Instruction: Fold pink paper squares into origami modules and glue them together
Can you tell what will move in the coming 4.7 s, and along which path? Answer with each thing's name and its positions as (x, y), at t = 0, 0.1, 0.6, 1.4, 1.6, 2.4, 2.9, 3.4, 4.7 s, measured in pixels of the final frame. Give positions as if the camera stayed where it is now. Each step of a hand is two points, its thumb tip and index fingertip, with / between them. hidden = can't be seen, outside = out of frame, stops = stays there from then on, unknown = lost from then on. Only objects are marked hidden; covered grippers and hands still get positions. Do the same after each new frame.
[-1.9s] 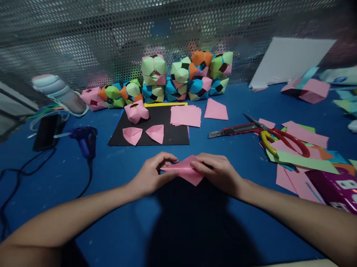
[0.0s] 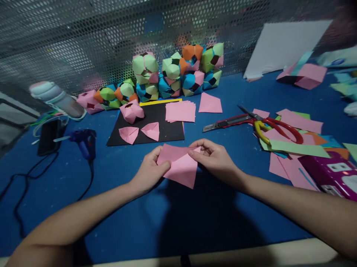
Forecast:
pink creased origami paper square: (180, 165) (181, 165) (181, 164) (173, 146) (175, 149) (180, 155) (182, 160) (179, 159) (181, 163)
left hand: (170, 163)/(173, 156) (172, 164)/(173, 158) (175, 160)/(174, 154) (169, 152)/(162, 145) (172, 155)/(167, 145) (169, 154)/(165, 143) (171, 155)/(168, 141) (172, 153)/(170, 145) (175, 162)/(173, 148)

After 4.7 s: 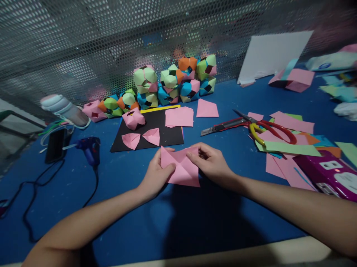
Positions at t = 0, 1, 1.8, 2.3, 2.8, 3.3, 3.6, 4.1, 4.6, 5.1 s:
pink creased origami paper square: (181, 166) (180, 167) (184, 176) (188, 182) (182, 173) (179, 177) stops
left hand: (176, 165)/(173, 152) (174, 164)/(173, 152) (176, 163)/(183, 169) (183, 168)/(185, 174) (176, 160)/(179, 165) (176, 161)/(177, 164) (178, 162)/(177, 167) (175, 166)/(180, 166) (171, 169)/(181, 166) (181, 167)/(180, 164)
right hand: (187, 154)/(187, 155) (188, 152)/(189, 154) (185, 155)/(189, 159) (183, 160)/(182, 166) (179, 168)/(178, 162) (183, 164)/(181, 168) (183, 164)/(181, 168) (187, 163)/(179, 166) (191, 168)/(181, 173) (190, 168)/(180, 170)

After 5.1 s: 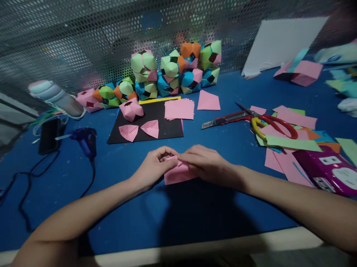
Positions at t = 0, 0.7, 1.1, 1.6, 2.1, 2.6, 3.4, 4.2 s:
left hand: (180, 160)/(179, 157) (181, 159)/(180, 159) (178, 158)/(177, 160) (180, 158)/(180, 158) (180, 160)/(178, 164) (182, 161)/(182, 164) (181, 164)/(179, 164) (183, 162)/(179, 163)

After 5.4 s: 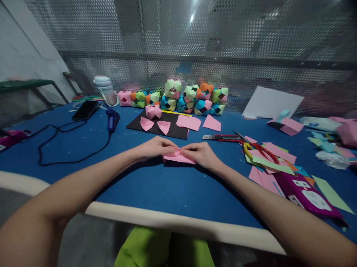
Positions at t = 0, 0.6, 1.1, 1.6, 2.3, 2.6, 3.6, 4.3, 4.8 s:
pink creased origami paper square: (178, 156) (179, 158) (177, 159) (178, 159) (179, 164) (179, 164) (179, 155) (181, 155) (181, 160)
left hand: (178, 152)/(180, 152) (175, 149)/(178, 154) (178, 149)/(179, 155) (180, 152)/(180, 156) (181, 155)/(179, 160) (182, 155)/(180, 160) (177, 152)/(172, 152) (178, 153)/(175, 151) (180, 155)/(179, 156)
right hand: (182, 152)/(178, 152) (184, 154)/(181, 152) (185, 153)/(180, 155) (186, 152)/(181, 155) (184, 153)/(182, 155) (187, 153)/(183, 156) (185, 151)/(185, 141) (187, 151)/(184, 147) (190, 152)/(186, 153)

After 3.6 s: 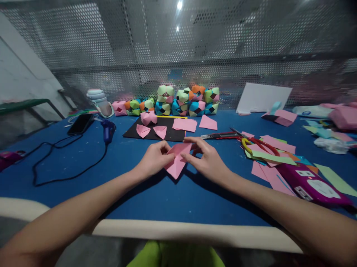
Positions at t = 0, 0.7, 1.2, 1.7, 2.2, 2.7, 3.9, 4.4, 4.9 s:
pink creased origami paper square: (178, 159) (180, 159) (180, 164) (181, 166) (180, 167) (179, 163) (180, 162) (180, 160) (180, 163)
left hand: (175, 156)/(170, 157) (177, 158)/(174, 156) (179, 159)/(178, 160) (181, 157)/(177, 163) (183, 156)/(176, 162) (180, 152)/(177, 160) (179, 156)/(172, 161) (177, 156)/(172, 159) (180, 155)/(174, 160)
right hand: (183, 154)/(182, 144) (185, 154)/(181, 150) (188, 155)/(184, 157) (183, 156)/(183, 151) (184, 157)/(182, 155) (188, 158)/(178, 157) (184, 154)/(186, 160) (195, 139)/(184, 150) (187, 154)/(179, 152)

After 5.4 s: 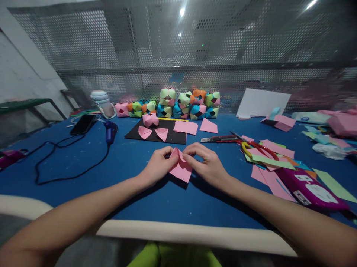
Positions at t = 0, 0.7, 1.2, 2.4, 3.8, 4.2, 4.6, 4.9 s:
left hand: (182, 155)/(175, 162) (182, 159)/(175, 165) (182, 158)/(175, 163) (179, 164)/(177, 164) (179, 152)/(181, 156) (176, 150)/(177, 155) stops
right hand: (186, 156)/(184, 161) (187, 154)/(184, 159) (190, 140)/(185, 151) (179, 159)/(180, 161) (183, 155)/(180, 159) (182, 157)/(181, 165) (184, 156)/(179, 159) (184, 157)/(178, 156)

